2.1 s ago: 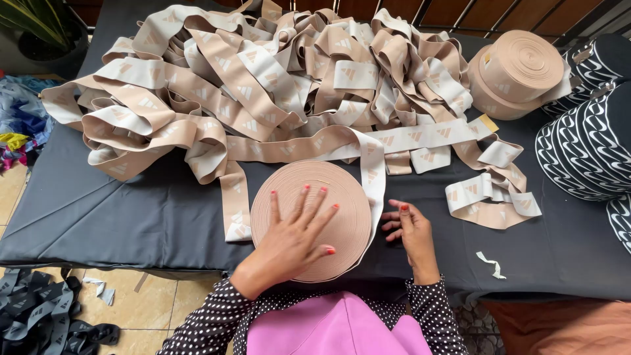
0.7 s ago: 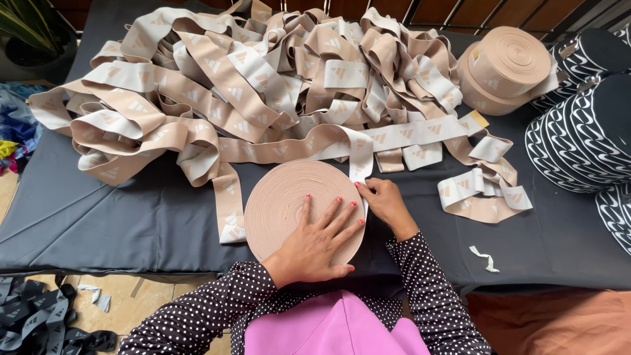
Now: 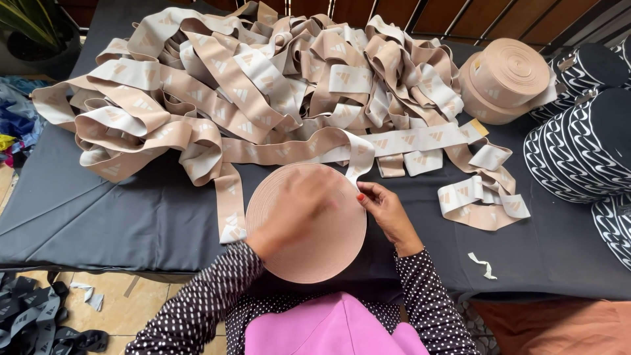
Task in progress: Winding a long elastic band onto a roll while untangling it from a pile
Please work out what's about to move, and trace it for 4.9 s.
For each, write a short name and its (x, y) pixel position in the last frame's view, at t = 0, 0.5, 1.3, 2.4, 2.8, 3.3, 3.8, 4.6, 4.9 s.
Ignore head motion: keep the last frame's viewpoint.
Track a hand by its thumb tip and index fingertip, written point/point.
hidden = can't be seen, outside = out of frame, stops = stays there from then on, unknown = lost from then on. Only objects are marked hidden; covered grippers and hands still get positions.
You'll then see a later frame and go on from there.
left hand: (333, 207)/(340, 177) (282, 136)/(283, 129) (260, 135)/(275, 99) (300, 165)/(308, 149) (257, 170)/(283, 159) (245, 154)/(250, 149) (346, 261)/(346, 212) (313, 216)/(286, 179) (316, 221)/(301, 183)

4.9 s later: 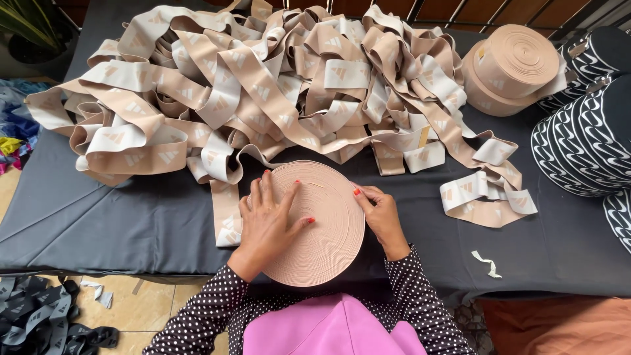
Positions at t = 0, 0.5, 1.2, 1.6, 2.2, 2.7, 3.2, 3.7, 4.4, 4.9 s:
left hand: (313, 221)/(297, 182) (317, 222)/(325, 181) (365, 261)/(356, 212) (365, 259)/(347, 210) (362, 267)/(352, 213) (344, 286)/(354, 229) (340, 288)/(354, 232) (302, 286)/(346, 253) (345, 273)/(350, 231) (344, 267)/(364, 242)
right hand: (351, 191)/(350, 184) (358, 220)/(362, 198) (364, 212)/(372, 183) (337, 195)/(342, 159) (345, 186)/(348, 159) (358, 200)/(361, 177) (336, 167)/(328, 159) (365, 187)/(359, 175) (349, 173)/(343, 164) (346, 170)/(338, 163)

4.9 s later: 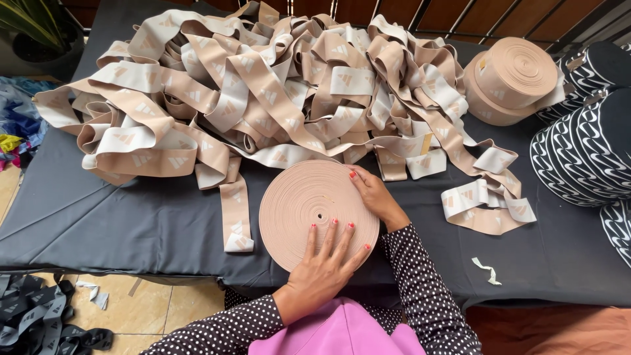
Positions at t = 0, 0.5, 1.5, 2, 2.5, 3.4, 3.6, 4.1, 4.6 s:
left hand: (348, 270)/(368, 246) (335, 273)/(351, 243) (133, 90)/(146, 84) (179, 148)/(177, 85) (259, 174)/(259, 139) (249, 176)/(260, 170) (237, 179)/(249, 168) (310, 199)/(311, 160) (312, 137)/(327, 128)
right hand: (351, 174)/(343, 167) (368, 193)/(364, 181) (368, 193)/(364, 183) (369, 193)/(366, 183) (369, 189)/(365, 180) stops

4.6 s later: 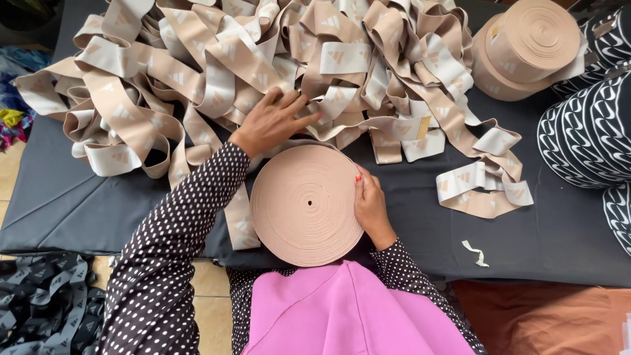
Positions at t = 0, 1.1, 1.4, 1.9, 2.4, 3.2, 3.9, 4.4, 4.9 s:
large beige elastic band roll: (309, 205) (308, 205) (308, 206) (309, 206) (307, 205) (316, 200) (319, 205) (318, 206) (325, 208)
left hand: (301, 123)/(315, 114) (329, 180)/(332, 151) (327, 178)/(331, 153) (302, 169)/(299, 140) (282, 173)/(275, 148) (294, 168)/(297, 141) (309, 165)/(312, 137) (253, 176)/(246, 124) (179, 129)/(173, 132)
right hand: (358, 176)/(354, 163) (356, 176)/(352, 162) (357, 175)/(352, 162) (358, 176)/(350, 162) (321, 152)/(315, 142) (349, 160)/(349, 148) (340, 161)/(337, 147) (310, 155)/(311, 146) (323, 157)/(326, 148)

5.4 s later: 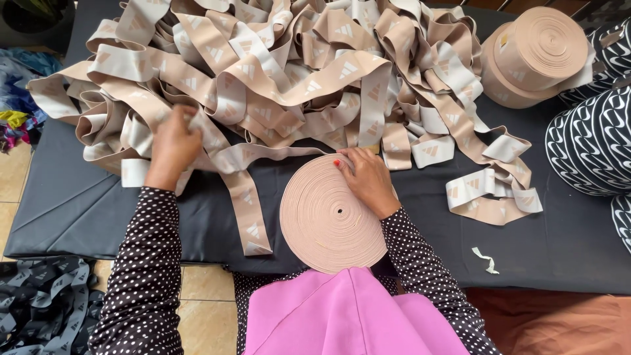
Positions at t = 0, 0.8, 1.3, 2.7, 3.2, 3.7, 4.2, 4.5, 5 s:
left hand: (200, 127)/(194, 113) (102, 123)/(85, 114) (189, 114)/(201, 95) (169, 81)/(107, 60) (343, 230)/(328, 187) (327, 221)/(337, 182) (362, 228)/(354, 183) (279, 168)/(298, 148) (270, 131)/(269, 132)
right hand: (337, 161)/(339, 154) (338, 161)/(340, 151) (336, 162)/(338, 153) (336, 161)/(340, 151) (337, 161)/(338, 152) (365, 170)/(363, 161) (338, 147)/(330, 142) (338, 161)/(332, 145) (339, 166)/(337, 144)

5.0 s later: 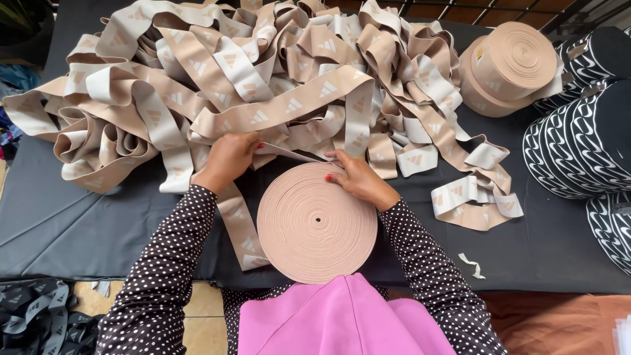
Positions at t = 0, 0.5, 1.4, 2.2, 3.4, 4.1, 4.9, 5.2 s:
large beige elastic band roll: (317, 222) (316, 222) (316, 222) (316, 221) (315, 224) (314, 224) (331, 217) (332, 217)
left hand: (257, 143)/(256, 144) (244, 166)/(245, 166) (285, 168)/(288, 152) (281, 157)/(288, 156) (248, 202)/(261, 195) (242, 212)/(258, 195) (257, 193)/(263, 195) (259, 203)/(266, 204)
right hand: (326, 177)/(324, 155) (328, 175)/(326, 159) (325, 174)/(326, 161) (353, 193)/(358, 187) (311, 196)/(318, 160) (271, 201)/(271, 175) (339, 167)/(352, 160) (342, 167)/(353, 152)

